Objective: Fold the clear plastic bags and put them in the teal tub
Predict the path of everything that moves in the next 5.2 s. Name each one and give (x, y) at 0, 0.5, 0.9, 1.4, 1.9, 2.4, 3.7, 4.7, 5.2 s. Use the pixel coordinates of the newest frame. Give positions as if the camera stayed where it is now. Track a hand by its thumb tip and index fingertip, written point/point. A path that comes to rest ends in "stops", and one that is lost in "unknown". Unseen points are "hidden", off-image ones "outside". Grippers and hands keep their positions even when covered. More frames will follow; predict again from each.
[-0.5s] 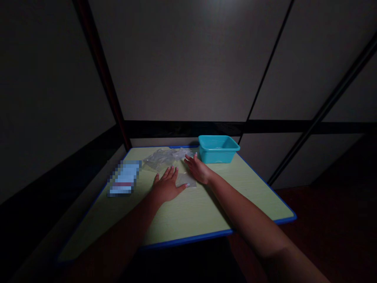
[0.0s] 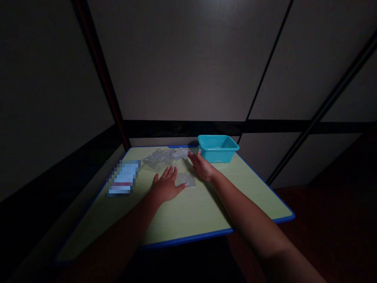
left hand: (187, 183)/(177, 168) (183, 178)/(176, 166) (176, 174)/(173, 165) (182, 183)/(175, 167) (183, 182)/(176, 166) (196, 187)/(192, 172) (183, 180)/(178, 170) (183, 181)/(181, 168) (190, 184)/(191, 173)
right hand: (197, 152)/(187, 151) (187, 174)/(184, 163) (186, 183)/(185, 165) (186, 188)/(184, 167) (186, 189)/(184, 168) (186, 187)/(184, 167) (183, 189)/(185, 166) (196, 163)/(196, 162) (199, 159)/(196, 159)

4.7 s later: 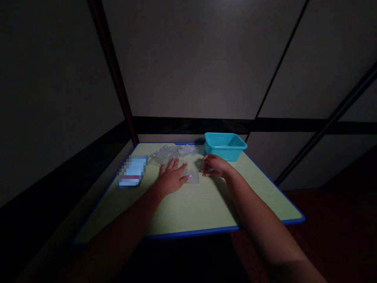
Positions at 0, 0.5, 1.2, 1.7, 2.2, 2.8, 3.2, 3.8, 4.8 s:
left hand: (189, 177)/(187, 165) (195, 181)/(196, 170) unknown
right hand: (202, 160)/(202, 160) (205, 156)/(203, 157) (203, 156)/(201, 157) (197, 168)/(204, 166) (196, 177)/(205, 165) (197, 172)/(205, 164) (200, 166)/(202, 172) (196, 171)/(199, 174) (193, 167)/(196, 170)

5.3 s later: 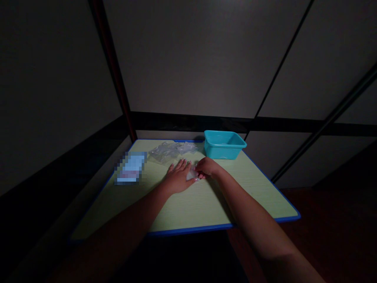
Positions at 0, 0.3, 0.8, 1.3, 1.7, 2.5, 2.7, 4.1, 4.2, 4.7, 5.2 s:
clear plastic bag: (191, 172) (192, 171) (190, 169) (189, 170) (189, 172) (190, 181) (193, 178) stops
left hand: (197, 179)/(191, 162) (194, 174)/(190, 160) (188, 162)/(187, 153) (191, 168)/(190, 165) (193, 167)/(194, 169) (196, 173)/(199, 175) (194, 169)/(196, 170) (195, 171)/(198, 174) (196, 172)/(200, 175) (189, 162)/(201, 170) (195, 172)/(206, 179)
right hand: (193, 170)/(197, 171) (195, 168)/(199, 169) (196, 165)/(197, 164) (195, 159)/(196, 161) (196, 156)/(196, 157) (191, 160)/(192, 163) stops

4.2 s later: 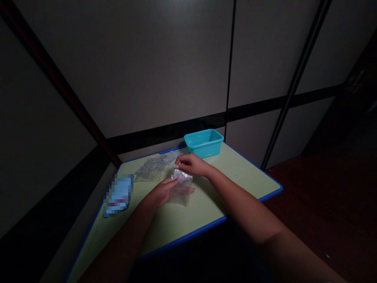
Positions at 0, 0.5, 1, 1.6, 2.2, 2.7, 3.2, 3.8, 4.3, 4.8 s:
clear plastic bag: (181, 186) (180, 187) (180, 187) (181, 183) (178, 168) (180, 172) (195, 162) (188, 170) (191, 169) (196, 159)
left hand: (182, 179)/(187, 181) (173, 172)/(186, 176) (180, 179)/(193, 182) (178, 178)/(191, 180) (177, 176)/(183, 170) (183, 182)/(184, 174) (160, 164)/(178, 171) (178, 139)/(179, 146) unknown
right hand: (175, 167)/(177, 169) (174, 171)/(176, 172) (174, 168)/(175, 170) (179, 163)/(179, 164) (183, 151)/(184, 154) (184, 153)/(187, 158) (199, 142)/(199, 145) (180, 163)/(180, 165) (190, 149)/(190, 153) (201, 137)/(198, 142)

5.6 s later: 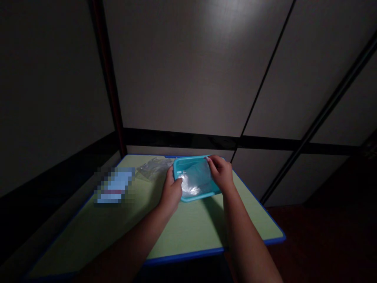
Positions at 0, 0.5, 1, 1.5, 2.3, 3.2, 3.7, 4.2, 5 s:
clear plastic bag: (196, 178) (195, 181) (195, 181) (196, 177) (191, 166) (193, 161) (192, 156) (193, 160) (193, 180)
left hand: (182, 179)/(178, 165) (182, 178)/(178, 165) (182, 178)/(178, 165) (181, 175)/(177, 165) (180, 169)/(178, 166) (200, 143)/(198, 144) (197, 154)/(199, 153) (193, 160)/(195, 160) (192, 174)/(198, 167)
right hand: (207, 159)/(205, 162) (201, 162)/(199, 165) (203, 162)/(204, 167) (202, 158)/(203, 164) (193, 149)/(194, 155) (193, 141)/(192, 147) (199, 136)/(198, 141) (200, 144)/(200, 143) (204, 175)/(200, 170)

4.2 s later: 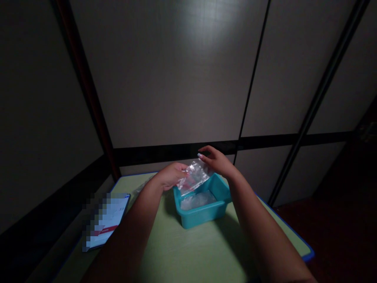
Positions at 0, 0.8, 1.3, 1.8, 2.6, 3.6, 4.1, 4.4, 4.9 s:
clear plastic bag: (193, 176) (197, 197) (200, 199) (205, 197) stops
left hand: (194, 177)/(195, 176) (195, 192)/(200, 182) (197, 197)/(200, 195) (192, 199)/(198, 203) (193, 202)/(197, 199) (193, 204)/(198, 205) stops
right hand: (199, 157)/(199, 155) (208, 190)/(203, 184) (208, 190)/(205, 183) (210, 190)/(204, 181) (212, 192)/(210, 195) unknown

